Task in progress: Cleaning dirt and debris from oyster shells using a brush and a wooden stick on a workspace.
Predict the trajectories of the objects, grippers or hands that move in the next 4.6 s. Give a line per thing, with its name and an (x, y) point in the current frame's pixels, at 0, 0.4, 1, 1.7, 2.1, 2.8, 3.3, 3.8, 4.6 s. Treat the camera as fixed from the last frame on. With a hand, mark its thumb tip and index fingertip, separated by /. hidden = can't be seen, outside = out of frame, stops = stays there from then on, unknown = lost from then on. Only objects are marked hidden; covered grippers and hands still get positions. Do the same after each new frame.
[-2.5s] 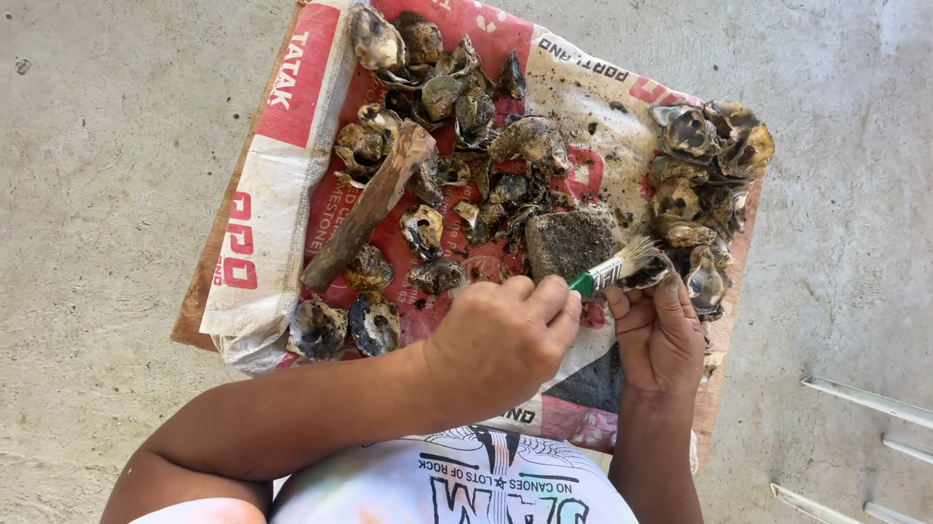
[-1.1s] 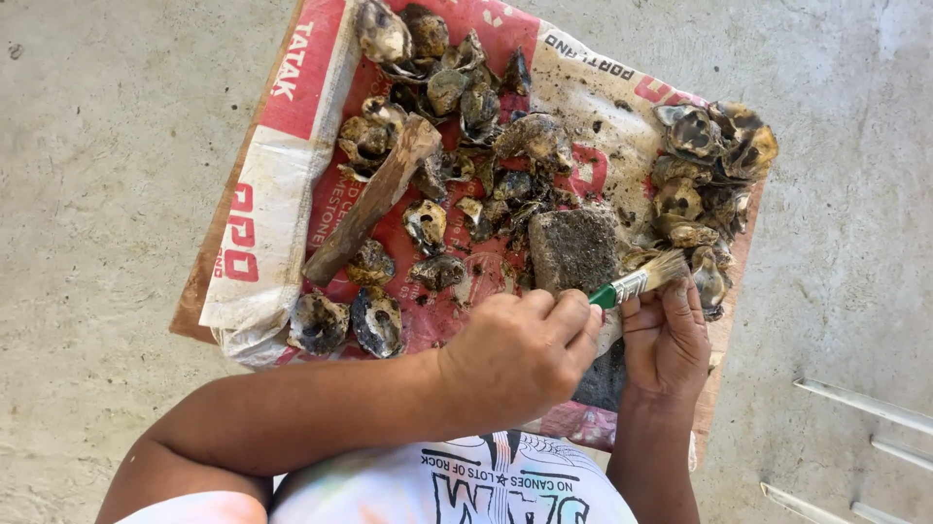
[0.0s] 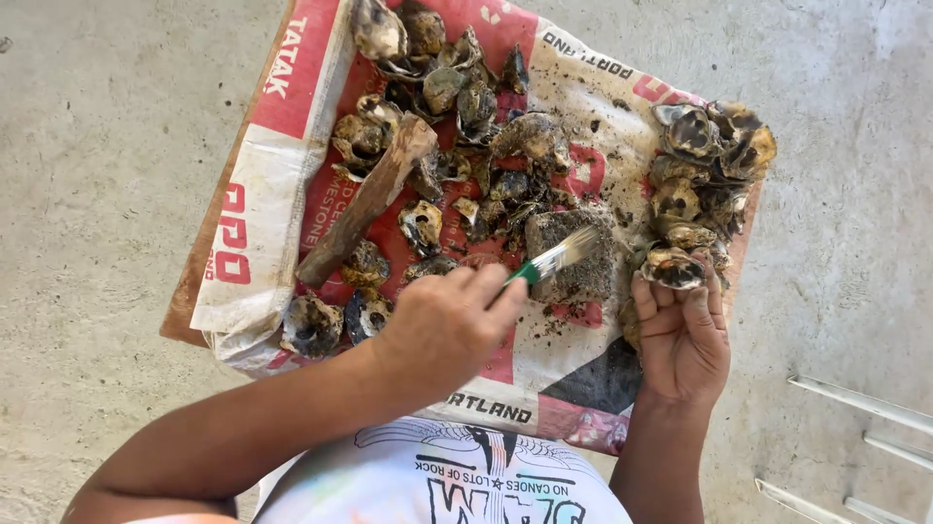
wooden stick: (367, 199) (367, 199) (563, 275) (611, 287) (603, 277) (548, 251) (467, 202) (560, 273) (552, 280)
small oyster shell: (674, 269) (650, 275) (639, 273) (632, 259) (628, 254) (619, 244) (618, 266) (611, 281) (605, 282)
left hand: (495, 320)/(515, 278) (395, 234)/(373, 168) (526, 321)/(527, 265) (572, 326)/(571, 265) (568, 318)/(569, 259) (515, 287)/(520, 245) (452, 245)/(432, 196) (523, 312)/(523, 263) (531, 311)/(525, 265)
right hand: (698, 296)/(702, 259) (685, 283)/(664, 256) (670, 274)/(647, 250) (664, 275)/(638, 254) (657, 269)/(638, 251) (608, 269)/(633, 235) (653, 281)/(638, 242) (640, 277)/(626, 253) (597, 295)/(616, 266)

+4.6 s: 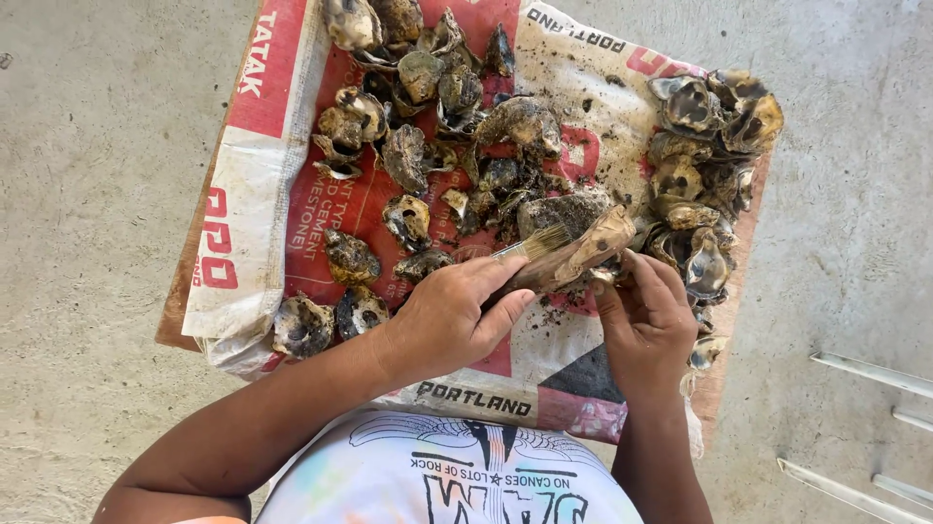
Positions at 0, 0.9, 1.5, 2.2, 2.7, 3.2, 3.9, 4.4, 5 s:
green-handled paintbrush: (513, 252) (513, 252) (513, 252) (484, 266) (505, 261) (539, 282) (489, 261) (503, 219) (478, 247)
wooden stick: (547, 271) (548, 275) (548, 271) (375, 189) stops
left hand: (528, 302)/(522, 255) (525, 307)/(521, 261) (521, 310)/(521, 260) (448, 295)/(458, 260) (478, 298)/(491, 248) (509, 325)/(530, 289) (458, 325)/(484, 266) (491, 264)/(496, 219) (458, 286)/(466, 258)
right hand: (600, 283)/(619, 252) (598, 282)/(620, 251) (597, 281)/(621, 255) (597, 285)/(614, 256) (603, 283)/(614, 242) (583, 280)/(614, 231) (584, 277)/(620, 252) (597, 277)/(634, 252) (587, 273)/(617, 234)

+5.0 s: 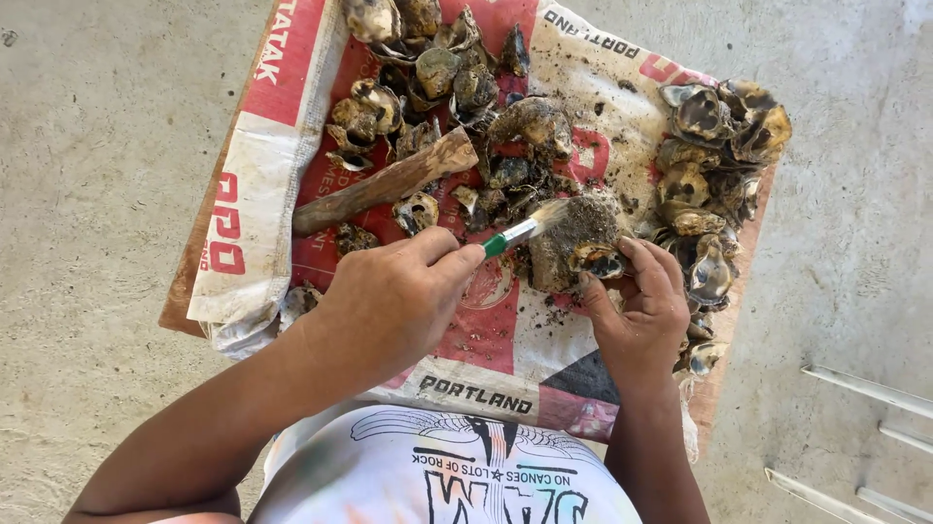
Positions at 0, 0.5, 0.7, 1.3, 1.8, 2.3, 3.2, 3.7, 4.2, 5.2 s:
green-handled paintbrush: (494, 246) (514, 287) (510, 271) (524, 270) (540, 291) (525, 272) (571, 291) (555, 279) (511, 266) (551, 280)
small oyster shell: (599, 261) (588, 270) (579, 269) (582, 272) (594, 275) (617, 272) (622, 272) (626, 272) (629, 279) (625, 267)
left hand: (466, 285)/(475, 257) (468, 315)/(487, 287) (471, 323)/(490, 278) (484, 326)/(496, 297) (494, 320)/(508, 278) (473, 324)/(500, 278) (525, 338)/(549, 303) (503, 320)/(529, 287) (484, 296)/(496, 268) (506, 317)/(518, 278)
right hand: (589, 277)/(620, 240) (577, 282)/(608, 247) (576, 289)/(605, 255) (574, 286)/(610, 267) (581, 285)/(614, 269) (609, 288)/(632, 257) (620, 297)/(644, 255) (628, 295)/(640, 249) (637, 301)/(641, 255) (614, 284)/(647, 255)

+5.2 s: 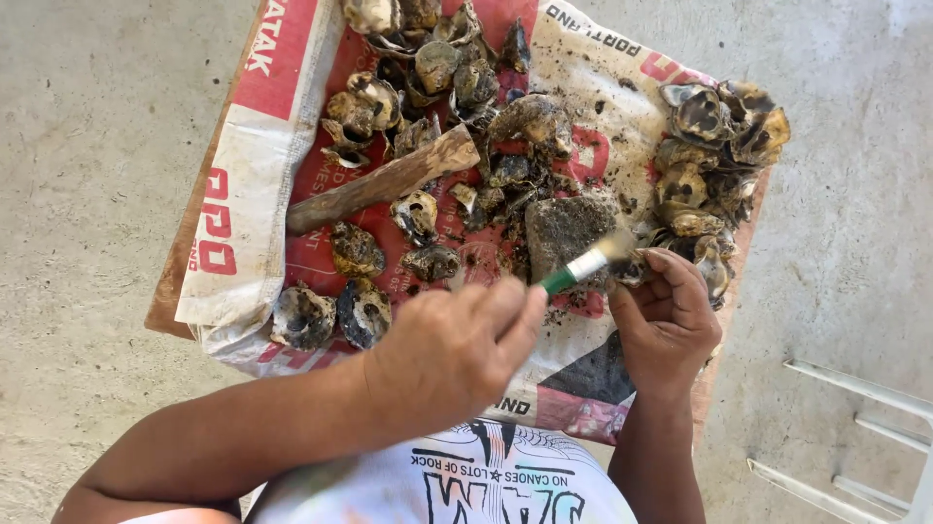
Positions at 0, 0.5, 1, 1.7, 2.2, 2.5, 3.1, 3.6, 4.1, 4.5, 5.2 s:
green-handled paintbrush: (557, 281) (540, 260) (565, 297) (541, 291) (571, 322) (538, 289) (534, 265) (579, 315) (556, 279) (592, 315) (562, 302)
small oyster shell: (628, 268) (624, 264) (627, 271) (612, 285) (603, 279) (613, 279) (609, 282) (609, 275) (614, 282) stops
left hand: (511, 317)/(525, 277) (512, 308)/(522, 275) (523, 348)/(547, 309) (497, 329)/(518, 294) (511, 351)/(542, 311) (490, 334)/(514, 295) (503, 324)/(516, 286) (528, 343)/(549, 308) (509, 328)/(530, 284) (529, 346)/(553, 306) (519, 340)/(540, 308)
right hand: (616, 285)/(651, 257) (616, 286)/(649, 261) (622, 287)/(654, 260) (621, 290)/(638, 272) (622, 300)/(632, 279) (624, 300)/(650, 267) (603, 302)/(658, 251) (613, 309)/(670, 248) (615, 307)/(668, 254) (618, 310)/(672, 257) (614, 307)/(648, 269)

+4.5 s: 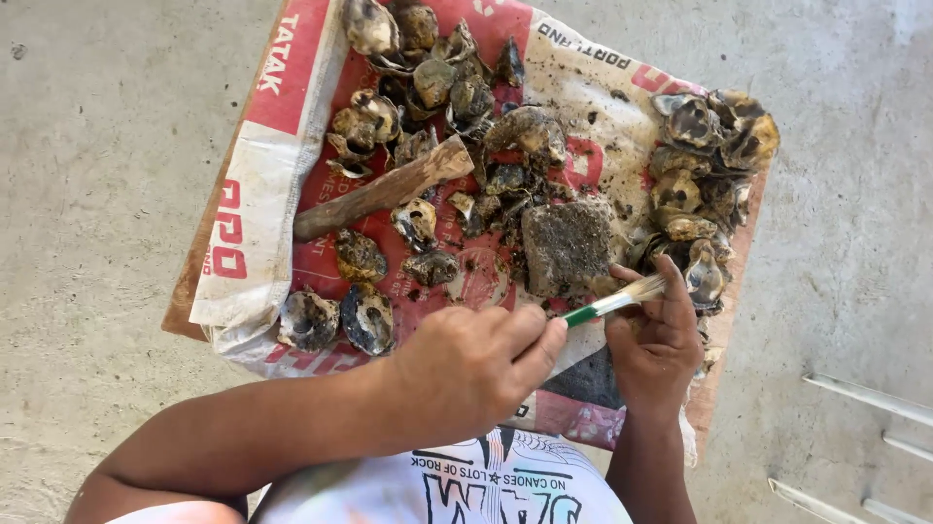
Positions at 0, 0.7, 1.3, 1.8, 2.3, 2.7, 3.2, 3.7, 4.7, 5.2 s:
green-handled paintbrush: (580, 316) (554, 305) (551, 295) (562, 319) (557, 316) (546, 321) (546, 308) (560, 298) (549, 292) (557, 306)
small oyster shell: (609, 288) (613, 287) (625, 289) (620, 283) (621, 280) (628, 271) (637, 272) (625, 283) stops
left hand: (521, 348)/(543, 309) (514, 344)/(533, 313) (512, 342)/(531, 305) (503, 351)/(526, 311) (510, 360)/(533, 320) (499, 368)/(523, 326) (493, 358)/(519, 313) (510, 330)/(531, 288) (505, 336)/(527, 301) (500, 334)/(521, 296)
right hand: (615, 314)/(664, 259) (610, 311)/(641, 272) (624, 311)/(654, 269) (629, 311)/(646, 274) (637, 305)/(647, 274) (641, 298)/(653, 269) (658, 295)/(653, 278) (639, 305)/(647, 275) (621, 320)/(678, 260) (638, 311)/(667, 261)

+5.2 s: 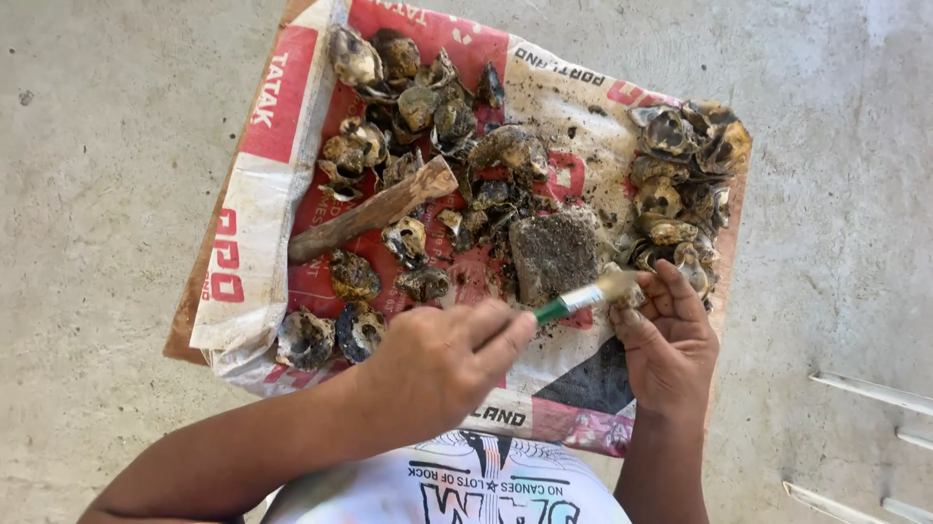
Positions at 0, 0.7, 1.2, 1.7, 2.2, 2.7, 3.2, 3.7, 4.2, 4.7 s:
green-handled paintbrush: (550, 311) (543, 310) (543, 299) (545, 292) (557, 312) (538, 273) (516, 312) (499, 306) (484, 302) (457, 284)
small oyster shell: (624, 291) (618, 289) (630, 281) (624, 278) (617, 279) (616, 283) (753, 252) (690, 220) hidden hidden
large muddy oyster shell: (509, 150) (509, 150) (509, 150) (509, 150) (509, 150) (509, 150) (509, 150) (509, 150) (509, 150) (559, 153)
left hand: (495, 341)/(514, 303) (512, 353)/(525, 321) (492, 348)/(516, 304) (513, 333)/(524, 297) (524, 353)/(544, 327) (498, 325)/(522, 285) (490, 342)/(496, 315) (473, 335)/(475, 308) (463, 338)/(465, 312) (437, 298)/(421, 257)
right hand: (634, 316)/(660, 265) (641, 310)/(644, 275) (665, 294)/(639, 283) (654, 299)/(645, 278) (648, 300)/(635, 285) (647, 305)/(636, 288) (763, 272)/(773, 253) (707, 234)/(701, 213) (637, 179)/(634, 144) (573, 183)/(556, 142)

